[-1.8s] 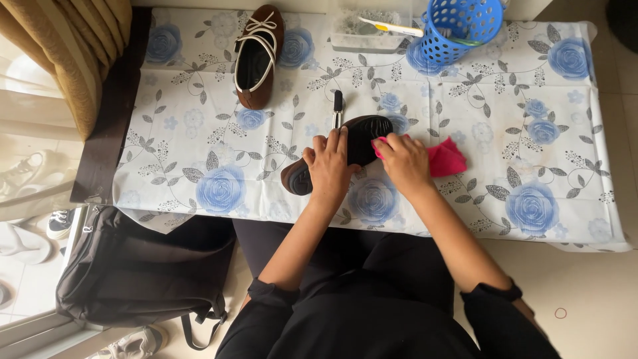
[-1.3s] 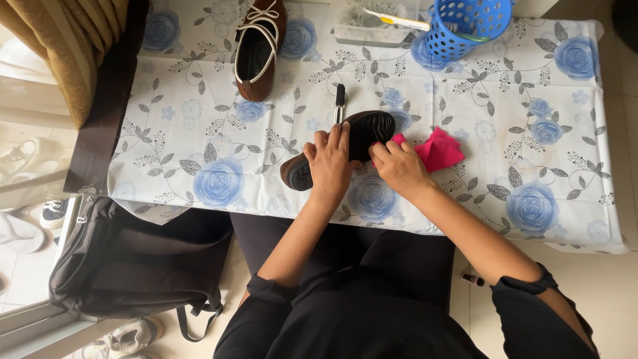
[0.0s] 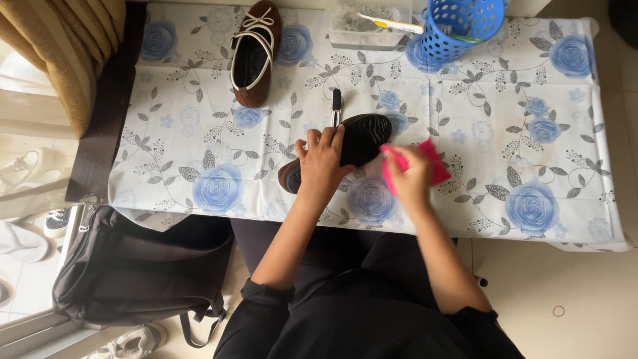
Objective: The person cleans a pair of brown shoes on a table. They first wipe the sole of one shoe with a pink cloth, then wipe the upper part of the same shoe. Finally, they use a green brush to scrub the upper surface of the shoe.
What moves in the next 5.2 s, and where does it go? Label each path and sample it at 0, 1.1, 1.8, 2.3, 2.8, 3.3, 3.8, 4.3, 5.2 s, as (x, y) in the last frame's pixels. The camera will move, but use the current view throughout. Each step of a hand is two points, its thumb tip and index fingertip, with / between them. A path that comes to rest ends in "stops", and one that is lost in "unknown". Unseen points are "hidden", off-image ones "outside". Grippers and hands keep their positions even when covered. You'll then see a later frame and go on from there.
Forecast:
pink cloth: (425, 165) (428, 147) (431, 144) (410, 149) (424, 152) (428, 155) (433, 159) (433, 159) (431, 167)
left hand: (350, 172)/(340, 128) (357, 166)/(346, 127) (357, 166)/(345, 127) (363, 165)/(347, 120) stops
right hand: (386, 153)/(385, 149) (369, 127)/(368, 128) (373, 120)/(371, 119) (382, 121)/(383, 117) (373, 120)/(374, 116) (369, 143)/(375, 148) (382, 162)/(384, 165) (377, 146)/(373, 139) (384, 150)/(378, 140)

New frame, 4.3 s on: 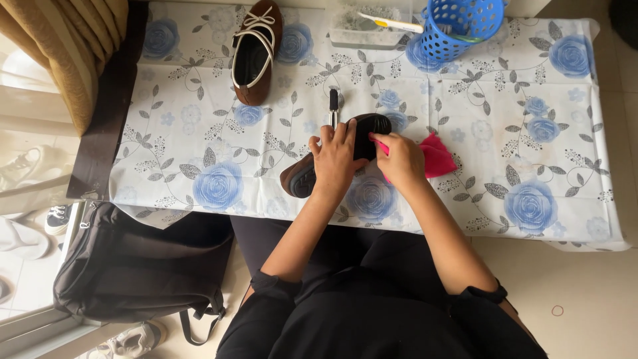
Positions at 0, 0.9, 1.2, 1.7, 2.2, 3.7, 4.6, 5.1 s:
pink cloth: (432, 158) (429, 166) (428, 167) (431, 166) (429, 165) (406, 161) (401, 163) (394, 155)
right hand: (377, 144)/(372, 138) (383, 149)/(378, 139) (376, 166)/(372, 158) (378, 142)/(376, 131) (376, 148)/(372, 135) (374, 137)/(377, 145) (373, 142)/(377, 141) (367, 122)/(369, 122)

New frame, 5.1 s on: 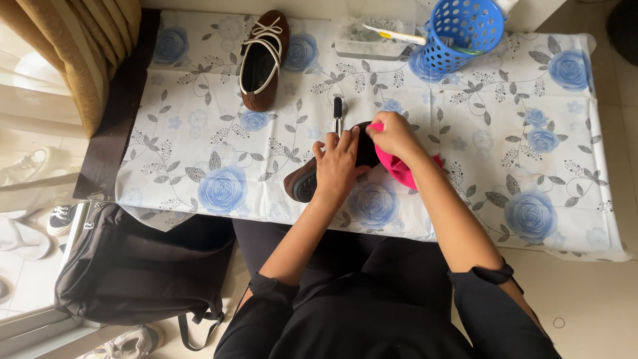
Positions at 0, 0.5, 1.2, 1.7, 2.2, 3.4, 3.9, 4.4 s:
pink cloth: (397, 163) (400, 168) (405, 164) (403, 160) (401, 170) (405, 177) (427, 175) (410, 180)
right hand: (370, 131)/(372, 130) (374, 132)/(377, 132) (384, 127)/(389, 130) (384, 123)/(386, 127) (382, 142)/(382, 143) (382, 142)/(386, 140) (383, 146)/(386, 144) (390, 160)/(390, 160)

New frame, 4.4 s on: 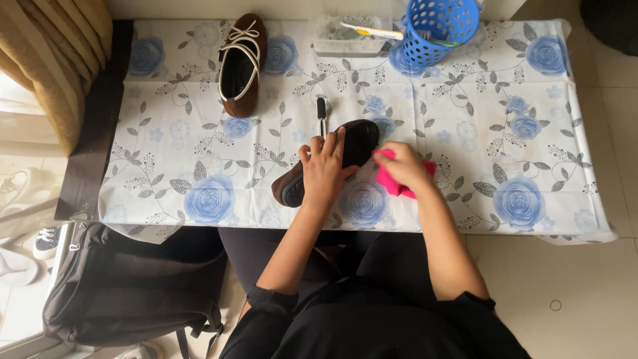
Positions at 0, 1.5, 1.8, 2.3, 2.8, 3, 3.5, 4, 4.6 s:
brown shoe with white bow: (326, 163) (326, 161) (326, 162) (325, 161) (326, 162) (327, 162) (315, 168) stops
pink cloth: (399, 177) (396, 165) (402, 170) (394, 167) (402, 163) (394, 169) (407, 176) (383, 167) (392, 179)
right hand: (378, 158)/(378, 157) (371, 129)/(372, 132) (377, 145)/(377, 146) (368, 138)/(373, 139) (374, 124)/(379, 128) (369, 136)/(374, 140) (386, 150)/(386, 151) (359, 133)/(363, 137) (369, 152)/(364, 146)

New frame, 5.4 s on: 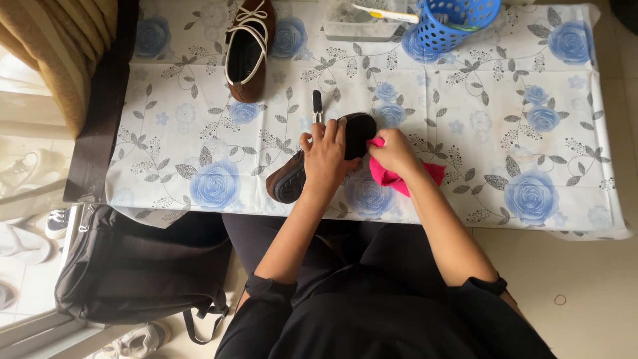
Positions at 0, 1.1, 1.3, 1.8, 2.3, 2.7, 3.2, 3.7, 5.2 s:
brown shoe with white bow: (321, 158) (321, 158) (322, 157) (322, 158) (322, 158) (321, 158) (321, 158) (321, 158) (363, 167)
pink cloth: (394, 174) (402, 166) (392, 163) (402, 174) (403, 181) (412, 180) (392, 171) (401, 184) (422, 139)
left hand: (355, 164)/(341, 121) (354, 164)/(341, 121) (356, 165)/(341, 121) (356, 164)/(340, 121) (356, 164)/(340, 122) (355, 164)/(339, 122) (356, 163)/(340, 121) (354, 168)/(340, 119) (344, 189)/(324, 160)
right hand: (368, 147)/(372, 146) (385, 125)/(386, 126) (368, 116)/(368, 114) (384, 133)/(384, 130) (374, 153)/(373, 151) (364, 164)/(367, 161) (366, 128)/(372, 127) (377, 153)/(376, 153) (419, 139)/(435, 117)

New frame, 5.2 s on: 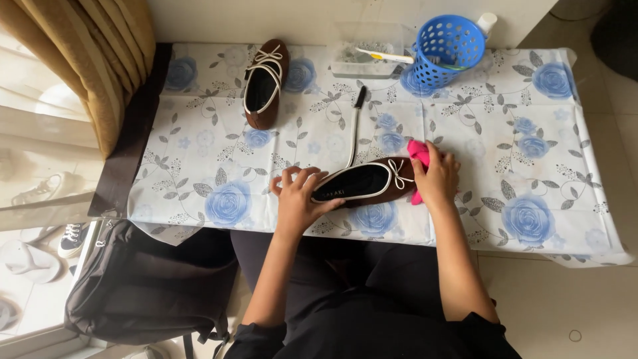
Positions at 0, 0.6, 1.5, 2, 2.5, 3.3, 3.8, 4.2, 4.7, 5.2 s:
brown shoe with white bow: (363, 182) (364, 180) (342, 144) (341, 145) (342, 143) (342, 143) (343, 140) (344, 138) stops
pink cloth: (418, 163) (359, 198) (378, 170) (384, 146) (347, 179) (355, 138) (378, 130) (375, 125) (400, 137) (419, 165)
left hand: (346, 202)/(327, 176) (336, 207)/(323, 173) (355, 189)/(330, 169) (344, 185)/(335, 172) (340, 184)/(325, 163) (341, 183)/(332, 163) (340, 184)/(333, 163) (346, 182)/(334, 180) (350, 180)/(318, 153) (344, 177)/(335, 169)
right hand: (415, 162)/(430, 143) (366, 200)/(361, 182) (382, 160)/(392, 150) (385, 134)/(399, 129) (341, 174)/(344, 164) (350, 156)/(349, 134) (380, 136)/(390, 117) (376, 120)/(384, 111) (406, 125)/(414, 119) (434, 162)/(453, 145)

